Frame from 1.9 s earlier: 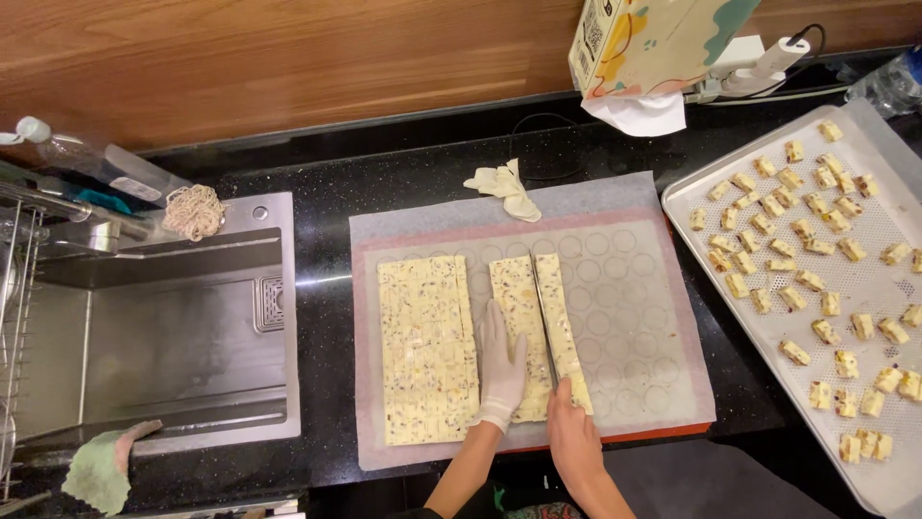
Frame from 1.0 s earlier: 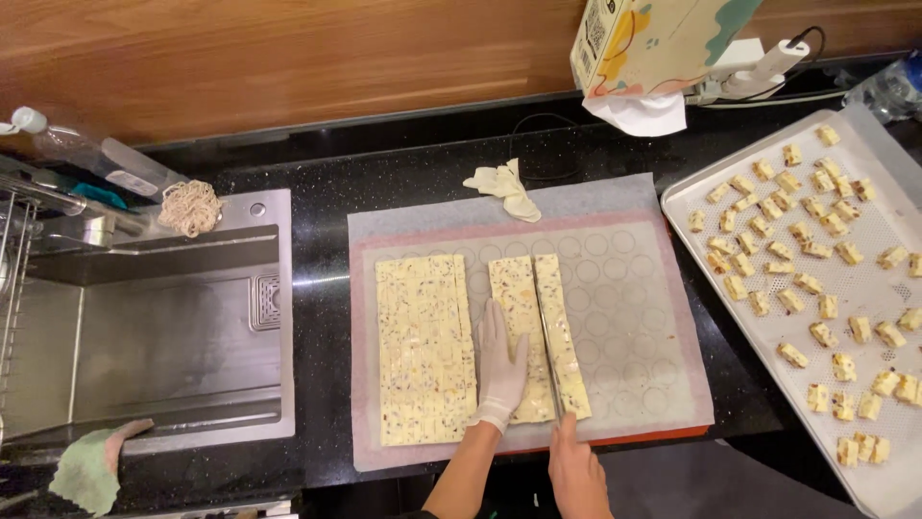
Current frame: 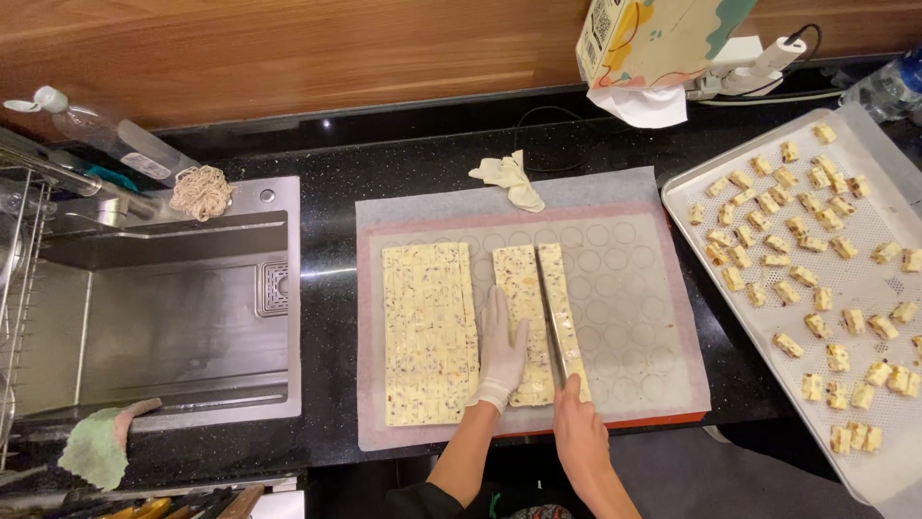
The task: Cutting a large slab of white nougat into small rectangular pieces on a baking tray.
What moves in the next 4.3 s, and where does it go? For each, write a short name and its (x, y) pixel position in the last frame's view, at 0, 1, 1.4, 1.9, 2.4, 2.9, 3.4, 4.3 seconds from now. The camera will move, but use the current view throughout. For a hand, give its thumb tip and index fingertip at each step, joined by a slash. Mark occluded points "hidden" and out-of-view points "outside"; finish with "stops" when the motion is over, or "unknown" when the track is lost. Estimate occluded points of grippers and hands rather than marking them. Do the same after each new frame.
large knife with white handle: (553, 340) (554, 327) (551, 317) (562, 322) (587, 355) (638, 363) (737, 349) (702, 278)
narrow nougat strip: (563, 320) (563, 320) (563, 320) (568, 307) (596, 316) (596, 316) (602, 314) (598, 325)
left hand: (524, 325)/(499, 291) (525, 326)/(498, 291) (525, 327)/(498, 292) (523, 325)/(497, 291) (528, 322)/(499, 288) (550, 337)/(527, 301) (622, 301)/(601, 257) (603, 395)/(582, 354)
right hand: (556, 398)/(570, 395) (557, 382)/(569, 378) (554, 371)/(566, 363) (567, 380)/(580, 371) (590, 412)/(602, 407) (638, 412)/(635, 411) (728, 394)/(720, 404) (721, 322)/(720, 326)

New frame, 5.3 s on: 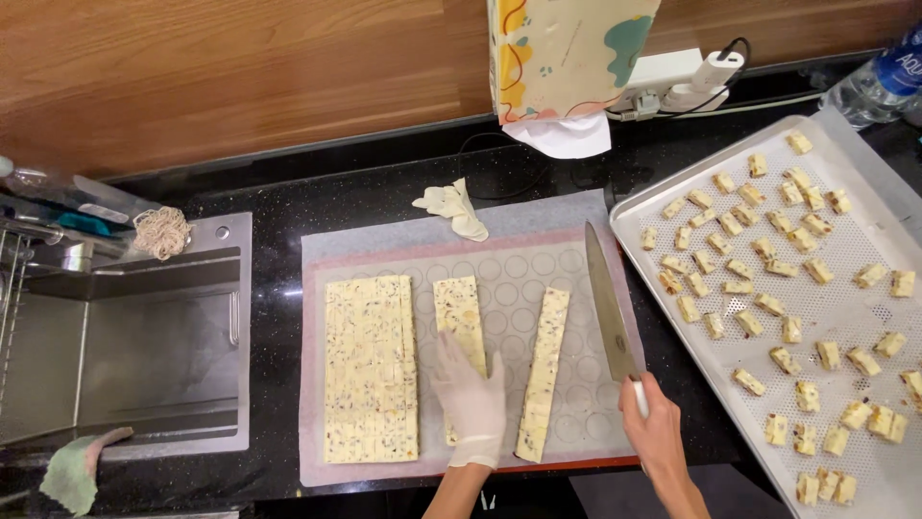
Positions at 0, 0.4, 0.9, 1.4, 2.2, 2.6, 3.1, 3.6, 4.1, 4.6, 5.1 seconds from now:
large knife with white handle: (617, 339) (582, 354) (601, 355) (624, 378) (665, 393) (671, 400) (678, 401) (645, 359) (622, 359) (623, 367) (609, 364)
narrow nougat strip: (543, 373) (543, 373) (543, 373) (548, 358) (553, 362) (553, 366) (565, 374) (561, 389) (555, 403) (557, 411) (557, 411)
left hand: (497, 355)/(440, 332) (484, 371)/(427, 343) (499, 375)/(425, 349) (562, 353)/(542, 318) (528, 391)/(532, 357) (582, 365)/(567, 327) (521, 397)/(520, 362) (516, 413)/(517, 398) (521, 449)/(510, 414) (593, 293)/(585, 296) (579, 309)/(606, 278)
right hand: (626, 388)/(624, 389) (592, 401)/(593, 395) (612, 400)/(617, 394) (625, 422)/(624, 437) (666, 435)/(665, 460) (672, 443)/(670, 467) (681, 442)/(676, 466) (674, 405)/(687, 410) (657, 396)/(666, 397) (652, 398)/(653, 394) (637, 401)/(638, 388)

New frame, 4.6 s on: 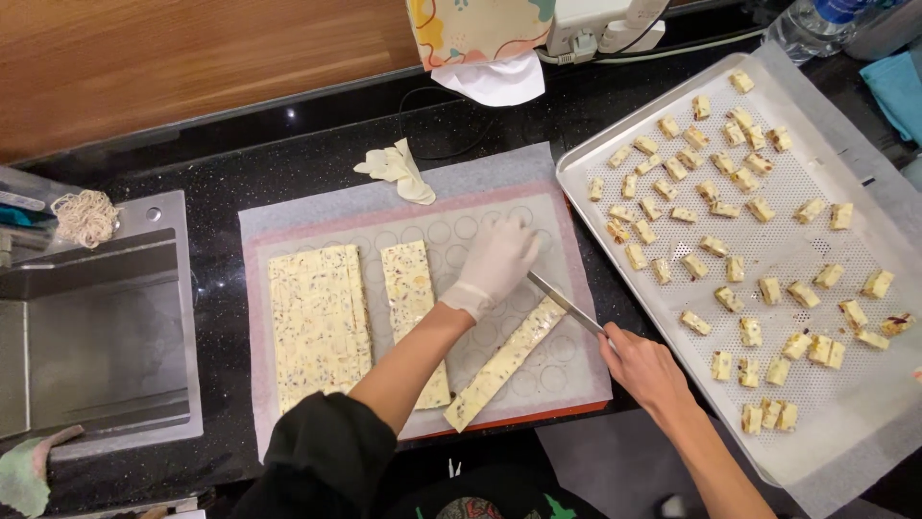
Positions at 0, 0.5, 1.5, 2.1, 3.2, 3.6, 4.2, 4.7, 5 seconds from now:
large knife with white handle: (573, 311) (563, 311) (561, 312) (557, 319) (553, 326) stops
left hand: (538, 239)/(530, 242) (529, 259)/(555, 225) (522, 259)/(550, 223) (519, 267)/(546, 233) (511, 273)/(541, 237) stops
right hand: (606, 339)/(607, 336) (593, 345)/(594, 333) (595, 342)/(589, 334) (588, 346)/(590, 347) (593, 356)/(593, 357) (590, 363)/(584, 357) (591, 363)/(583, 355) (589, 365)/(586, 365) (586, 365)/(584, 365)

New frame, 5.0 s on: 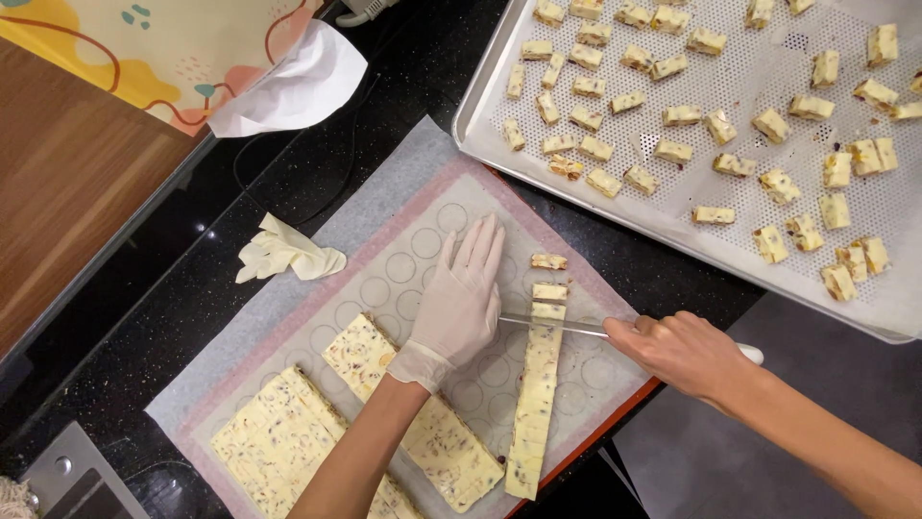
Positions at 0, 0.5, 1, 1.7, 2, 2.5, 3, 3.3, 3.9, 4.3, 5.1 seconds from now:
large knife with white handle: (571, 326) (570, 324) (568, 322) (560, 317) (520, 306) (567, 338) (568, 345) (568, 345) (567, 342) (566, 339) (519, 331)
small nougat piece: hidden hidden (549, 314) (549, 314) (524, 301) stops
left hand: (490, 293)/(502, 230) (491, 292)/(501, 231) (493, 295)/(503, 235) (484, 289)/(490, 234) (436, 278)/(443, 223) (481, 311)/(486, 258) (492, 320)/(492, 268) (493, 319)/(491, 268) (492, 311)/(493, 260) (491, 311)/(490, 260) (438, 309)/(436, 254)
right hand: (633, 333)/(631, 334) (623, 330)/(613, 327) (616, 326)/(614, 323) (620, 322)/(618, 323) (563, 309)/(561, 309) (631, 344)/(624, 344) (637, 348)/(628, 347) (641, 347)/(630, 348) (629, 348)/(624, 348) (625, 348)/(616, 340) (575, 331)/(575, 334)

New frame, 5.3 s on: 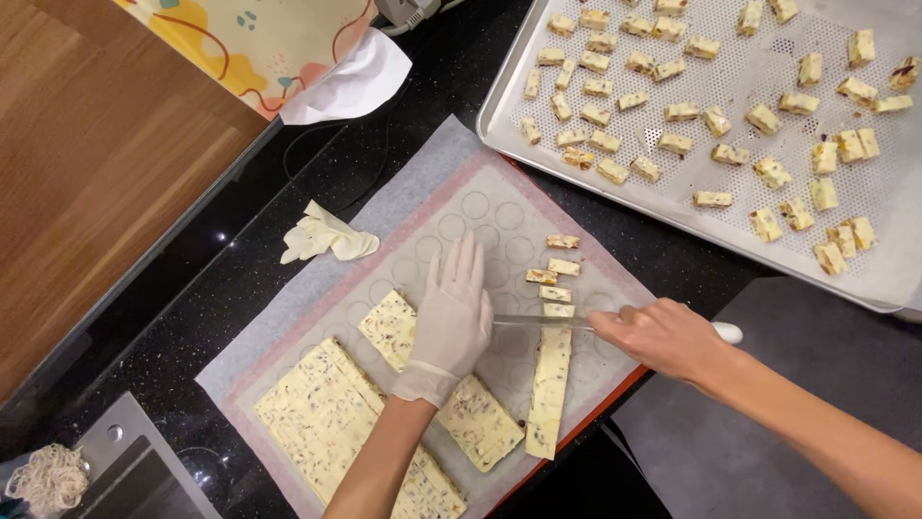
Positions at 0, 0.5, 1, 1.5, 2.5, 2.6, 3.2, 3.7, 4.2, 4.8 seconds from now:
large knife with white handle: (562, 321) (574, 327) (573, 327) (573, 324) (571, 323) (566, 323) (622, 321) (595, 340) (595, 345) (594, 348)
small nougat piece: hidden hidden hidden hidden (554, 316) (554, 316) (603, 314) (577, 324) stops
left hand: (482, 300)/(481, 245) (502, 301)/(501, 249) (500, 298)/(500, 247) (503, 298)/(500, 246) (515, 375)/(499, 338) (542, 383)/(524, 348) (521, 393)/(506, 352) (493, 305)/(485, 277) (493, 314)/(487, 281) (491, 313)/(487, 278)
right hand: (618, 322)/(611, 324) (637, 333)/(632, 333) (633, 333)/(632, 333) (634, 332)/(620, 327) (616, 333)/(627, 321) (611, 336)/(621, 328) (676, 336)/(682, 323) (657, 352)/(657, 341) (662, 355)/(651, 345) (663, 359)/(651, 345)

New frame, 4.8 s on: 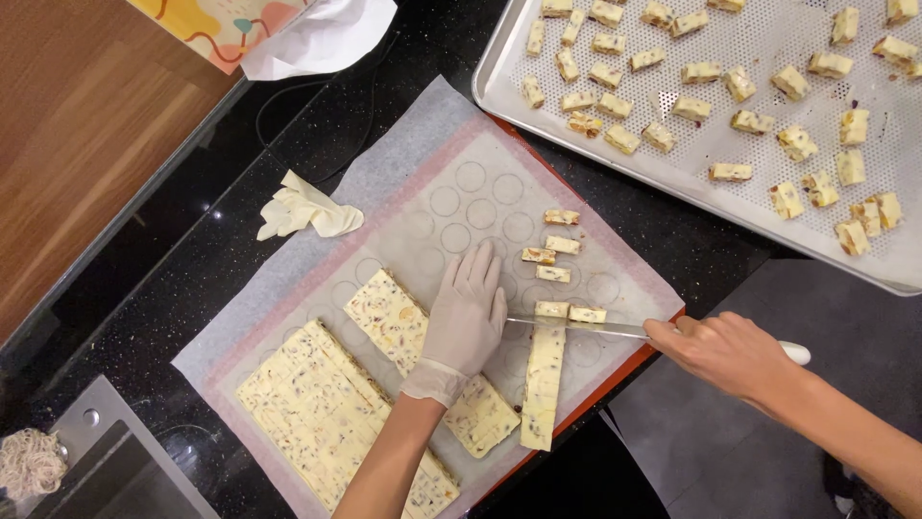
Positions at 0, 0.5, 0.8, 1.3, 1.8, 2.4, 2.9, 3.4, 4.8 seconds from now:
large knife with white handle: (609, 329) (607, 326) (610, 324) (613, 317) (616, 303) (631, 320) (643, 304) (632, 313) (626, 334)
small nougat piece: (586, 314) (586, 314) (586, 314) (586, 314) (586, 314) (586, 314) (586, 314) hidden (487, 200)
small nougat piece: hidden hidden (563, 301) (563, 301) (563, 301) (573, 279) stops
left hand: (502, 293)/(497, 255) (506, 290)/(515, 233) (507, 290)/(525, 225) (511, 285)/(497, 231) (513, 285)/(482, 250) (514, 288)/(497, 251) (534, 281)/(527, 242) (631, 272)/(614, 259) (488, 220)/(486, 176)
right hand: (678, 338)/(667, 325) (661, 339)/(671, 330) (661, 336)/(673, 327) (672, 322)/(669, 318) (676, 306)/(664, 294) (690, 326)/(682, 318) (688, 316)/(704, 307) (710, 316)/(705, 316) (682, 349)/(697, 338)

